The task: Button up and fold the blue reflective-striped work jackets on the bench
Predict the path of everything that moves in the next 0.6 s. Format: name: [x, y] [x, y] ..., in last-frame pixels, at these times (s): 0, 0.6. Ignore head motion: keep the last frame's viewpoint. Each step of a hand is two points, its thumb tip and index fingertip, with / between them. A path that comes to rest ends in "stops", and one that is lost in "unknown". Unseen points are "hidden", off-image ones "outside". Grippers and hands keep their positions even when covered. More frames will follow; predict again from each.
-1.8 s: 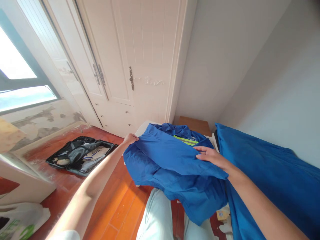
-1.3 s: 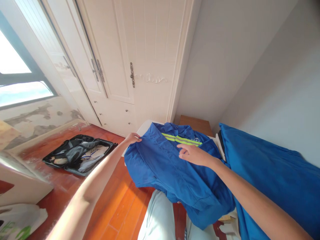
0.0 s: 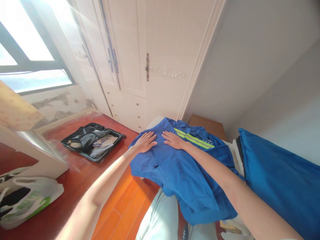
left hand: [156, 143]/[156, 135] [148, 152]/[148, 142]
right hand: [165, 142]/[162, 135] [199, 179]/[202, 163]

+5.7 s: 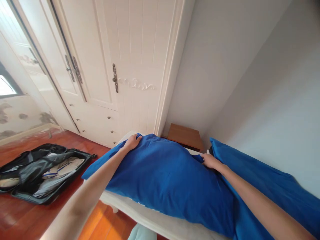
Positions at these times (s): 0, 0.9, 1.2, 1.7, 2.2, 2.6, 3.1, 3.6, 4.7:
blue work jacket with reflective stripes: [167, 177] [161, 178] [151, 178] [155, 174] [152, 195] [157, 192] [155, 190] [156, 191] [153, 195]
left hand: [142, 135]/[141, 137] [133, 163]/[131, 152] [132, 162]/[130, 152] [143, 170]/[144, 157] [145, 186]/[147, 167] [143, 179]/[145, 168] [139, 150]/[137, 143] [139, 159]/[140, 147] [115, 205]/[112, 205]
right hand: [198, 161]/[200, 161] [171, 157]/[169, 149] [160, 173]/[160, 156] [186, 207]/[187, 187] [155, 168]/[160, 155] [186, 164]/[187, 158] [174, 162]/[175, 154] [170, 181]/[172, 163] outside

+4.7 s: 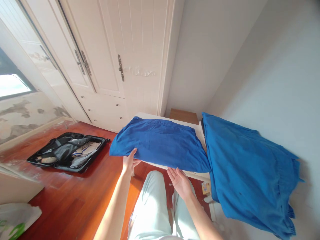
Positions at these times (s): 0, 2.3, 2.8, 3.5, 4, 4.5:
blue work jacket with reflective stripes: [160, 142] [258, 143] [239, 166] [253, 169] [248, 172] [246, 163]
left hand: [137, 149]/[135, 151] [180, 97]/[178, 97] unknown
right hand: [177, 168]/[173, 170] outside [295, 209]/[304, 209] [316, 183]/outside [233, 130]/[233, 130] [217, 120]/[217, 119]

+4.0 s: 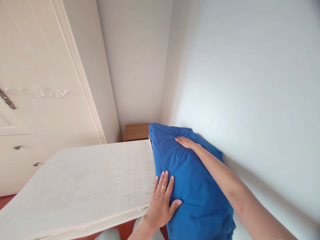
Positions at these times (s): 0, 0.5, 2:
blue work jacket with reflective stripes: [193, 180] [190, 169] [190, 177]
left hand: [179, 202]/[175, 177] [176, 170]/[170, 153] outside
right hand: [174, 139]/[176, 137] [162, 132]/[163, 129] outside

